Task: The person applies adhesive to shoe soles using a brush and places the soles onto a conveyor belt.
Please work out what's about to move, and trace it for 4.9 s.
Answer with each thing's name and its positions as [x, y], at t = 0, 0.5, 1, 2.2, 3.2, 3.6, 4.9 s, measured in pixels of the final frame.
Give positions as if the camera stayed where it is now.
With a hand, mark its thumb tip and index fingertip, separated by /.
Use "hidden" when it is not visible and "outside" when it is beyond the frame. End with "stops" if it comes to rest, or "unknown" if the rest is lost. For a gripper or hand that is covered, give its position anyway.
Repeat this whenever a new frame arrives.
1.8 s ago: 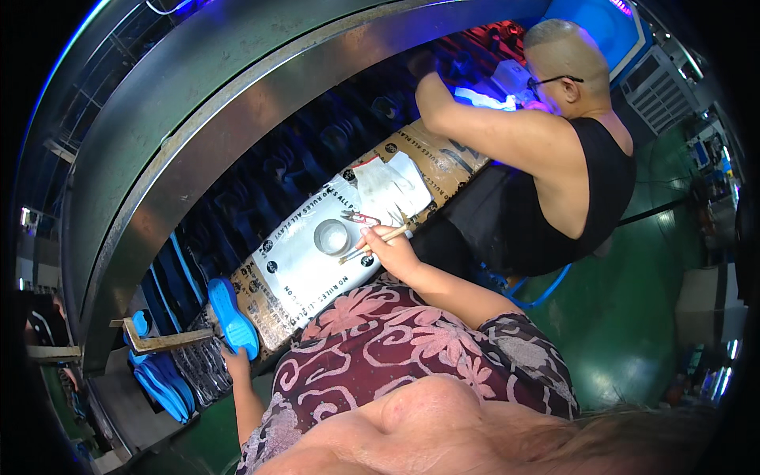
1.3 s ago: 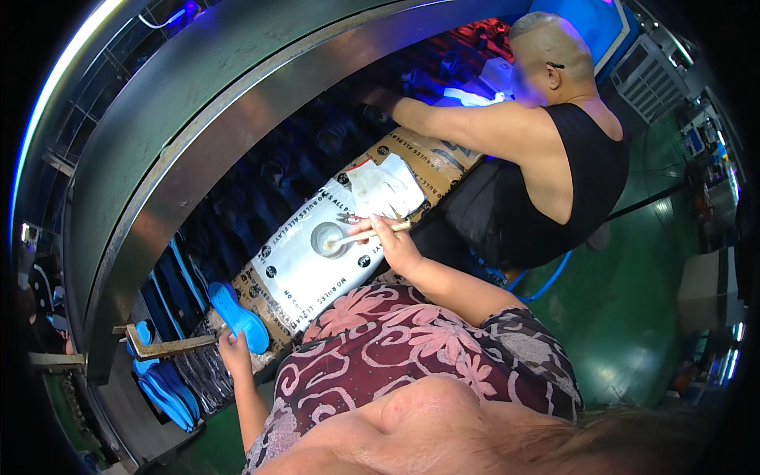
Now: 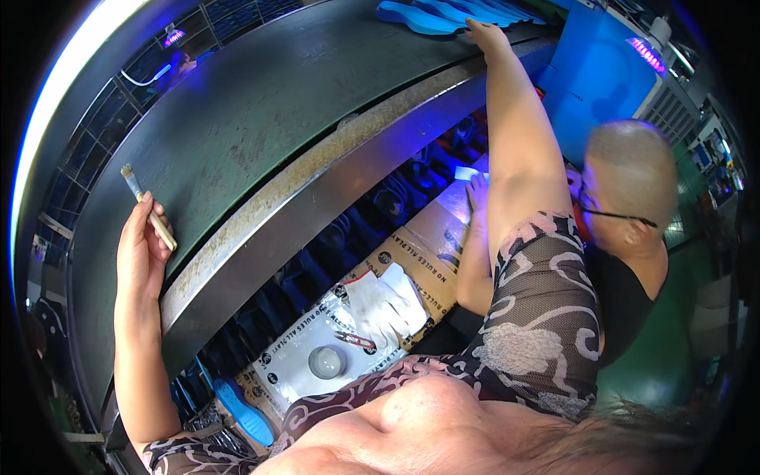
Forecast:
wooden-handled glue brush: [148, 207] [145, 213] [146, 208] [156, 204] [159, 194] [157, 198] [315, 397]
blue shoe sole: [418, 18] [414, 16] [423, 16] [424, 15] [436, 14] [436, 14] hidden
left hand: [143, 195]/[157, 209] [140, 199]/[155, 214] [141, 196]/[158, 211] [157, 190]/[169, 207] [159, 186]/[169, 202] [157, 190]/[167, 205] [318, 395]/[335, 389]
right hand: [461, 20]/[467, 24] [453, 20]/[456, 22] [468, 16]/[466, 19] [465, 46]/[467, 27] [451, 40]/[456, 38] [425, 39]/[439, 33] [322, 425]/[304, 385]

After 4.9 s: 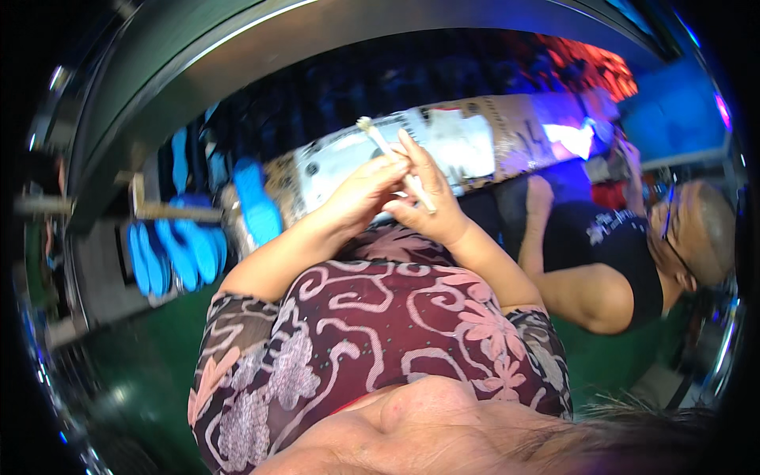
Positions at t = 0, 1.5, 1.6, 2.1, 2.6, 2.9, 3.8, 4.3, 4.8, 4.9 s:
wooden-handled glue brush: [397, 164] [417, 154] [422, 152] [414, 156] [428, 150] [418, 157] [425, 165] [395, 183] stops
blue shoe sole: [256, 204] [283, 196] [282, 194] [291, 199] [279, 189] [275, 163] [301, 132] [311, 136] stops
left hand: [402, 162]/[416, 168] [286, 225]/[292, 220] [282, 223]/[289, 218] [293, 224]/[297, 224] [285, 217]/[290, 213] [299, 204]/[290, 193] [328, 174]/[315, 160] [338, 179]/[324, 160] stops
right hand: [385, 204]/[402, 137] [406, 148]/[407, 153] [412, 145]/[410, 152] [402, 152]/[407, 154] [416, 142]/[415, 149] [412, 145]/[410, 153] [435, 147]/[418, 159] [382, 173]/[384, 180] [383, 169]/[386, 177] [386, 168]/[389, 176]

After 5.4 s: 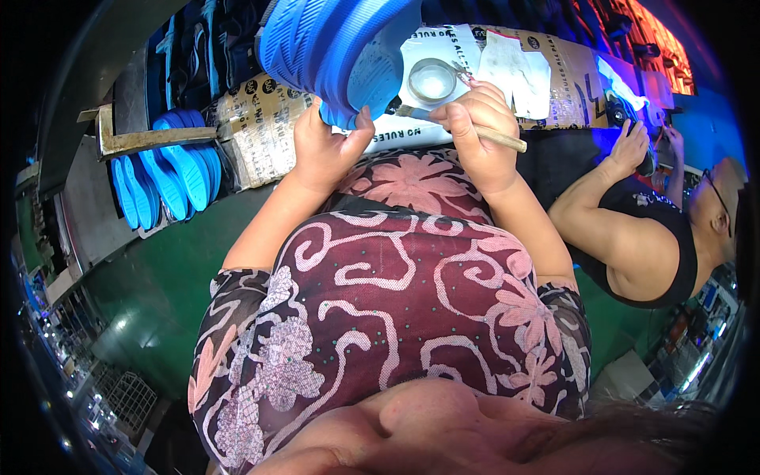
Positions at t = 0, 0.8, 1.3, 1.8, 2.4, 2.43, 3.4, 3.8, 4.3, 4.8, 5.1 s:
wooden-handled glue brush: [461, 126] [465, 119] [470, 127] [481, 124] hidden hidden [451, 91] [437, 105] [429, 105] [464, 122] [464, 121]
blue shoe sole: [347, 50] [345, 55] [347, 46] [349, 50] [536, 55] [572, 50] hidden hidden hidden hidden hidden
blue shoe sole: [189, 172] [189, 172] [189, 172] [189, 172] [189, 172] [189, 172] [189, 172] [189, 162] [245, 165] [271, 112] [274, 113]
stack of blue shoe soles: hidden hidden hidden hidden hidden hidden [199, 158] [207, 159] [263, 161] [282, 120] [289, 123]
left hand: [366, 113]/[355, 88] [365, 115]/[352, 88] [366, 113]/[354, 89] [365, 115]/[352, 89] [457, 116]/[485, 56] [492, 105]/[518, 54] [200, 196]/[210, 198] [203, 193]/[203, 187] [247, 209]/[251, 188] [264, 152]/[250, 146] [257, 151]/[249, 149]
right hand: [446, 108]/[443, 118] [451, 98]/[448, 111] [462, 103]/[453, 116] [474, 98]/[465, 111] [520, 108]/[508, 111] [525, 111]/[514, 115] [460, 67]/[444, 85] [446, 80]/[432, 97] [432, 83]/[423, 95] [472, 99]/[455, 112] [472, 98]/[454, 113]

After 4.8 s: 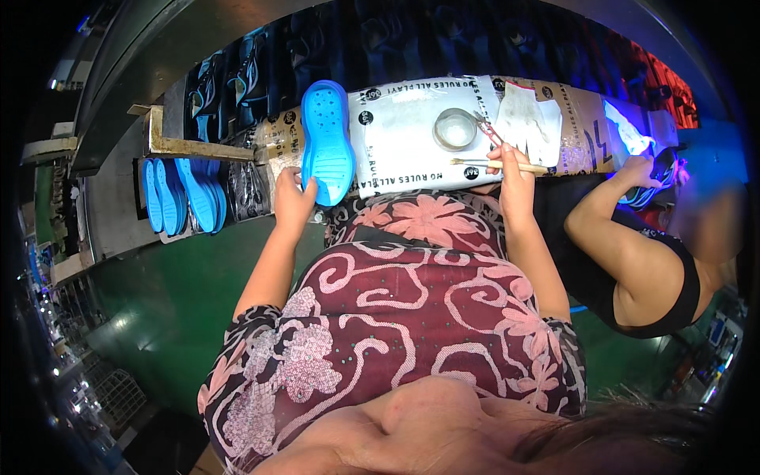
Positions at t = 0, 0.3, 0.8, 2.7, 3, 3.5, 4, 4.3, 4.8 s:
wooden-handled glue brush: [499, 165] [500, 163] [505, 164] [460, 180] [468, 175] [510, 180] [514, 175] [505, 175] [456, 151]
blue shoe sole: [327, 142] [330, 144] [337, 126] [351, 115] [356, 129] [292, 46] hidden hidden hidden
stack of blue shoe soles: [332, 152] [284, 160] stops
left hand: [312, 180]/[298, 172] [306, 177]/[298, 175] [341, 172]/[342, 157] [395, 156]/[393, 129] [390, 157]/[392, 133] [375, 132]/[362, 99] unknown
right hand: [506, 145]/[491, 156] [506, 144]/[490, 157] [513, 142]/[494, 154] [450, 164]/[447, 173] [455, 161]/[455, 169] [508, 161]/[493, 169] [519, 161]/[512, 168] [515, 159]/[500, 166] [460, 132]/[441, 143]

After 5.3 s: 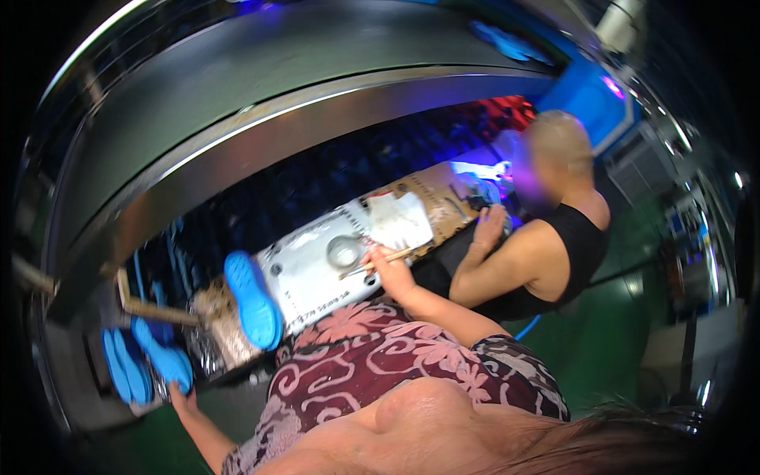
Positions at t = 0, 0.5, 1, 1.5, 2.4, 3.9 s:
wooden-handled glue brush: [375, 264] [372, 258] [379, 262] [379, 260] [362, 275] [358, 280]
blue shoe sole: [163, 355] [238, 361] [226, 309] [222, 314] [274, 233] [274, 238]
stack of blue shoe soles: [172, 360] [239, 359] [227, 306] [244, 283] stops
left hand: [169, 380]/[173, 376] [234, 401]/[228, 381] [224, 339]/[209, 332] [219, 338]/[222, 340] [306, 282]/[294, 272] [310, 284]/[300, 271]
right hand: [372, 252]/[365, 264] [374, 240]/[368, 254] [381, 245]/[374, 258] [380, 243]/[373, 258] [352, 266]/[351, 274] [346, 273]/[347, 280]

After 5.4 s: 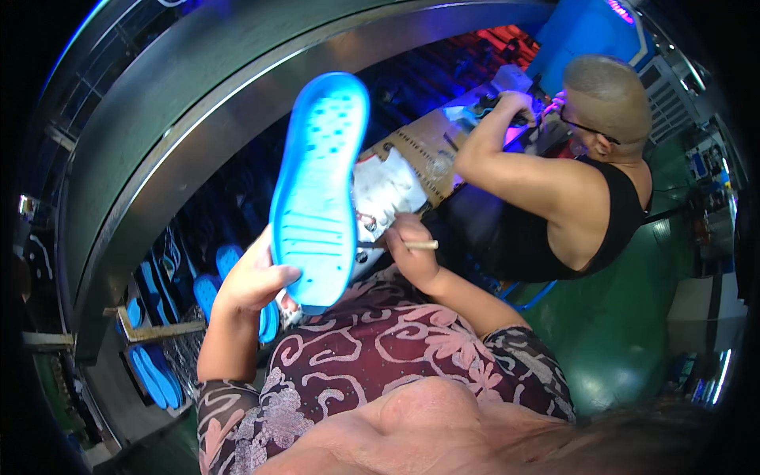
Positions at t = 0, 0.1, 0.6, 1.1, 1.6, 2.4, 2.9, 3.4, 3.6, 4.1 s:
wooden-handled glue brush: [401, 245] [399, 247] [396, 243] [366, 245] [358, 220] [355, 214] [321, 264] [326, 260] [321, 264] [322, 269]
blue shoe sole: [318, 192] [357, 128] hidden hidden hidden hidden hidden hidden hidden hidden
blue shoe sole: hidden hidden hidden [230, 298] [231, 294] [207, 279] [216, 242] [220, 242] stops
left hand: [300, 270]/[309, 216] [323, 191]/[351, 146] [328, 124]/[340, 110] [230, 331]/[217, 320] [220, 323]/[218, 319] [248, 303]/[237, 288] [264, 272]/[251, 263] [267, 275]/[253, 263] stops
right hand: [388, 231]/[387, 242] [387, 233]/[385, 245] [395, 226]/[388, 238] [358, 233]/[351, 245] [346, 212]/[346, 219] [352, 198]/[342, 212] [311, 254]/[313, 262] [312, 251]/[319, 259] [307, 256]/[313, 262] [305, 266]/[314, 268]

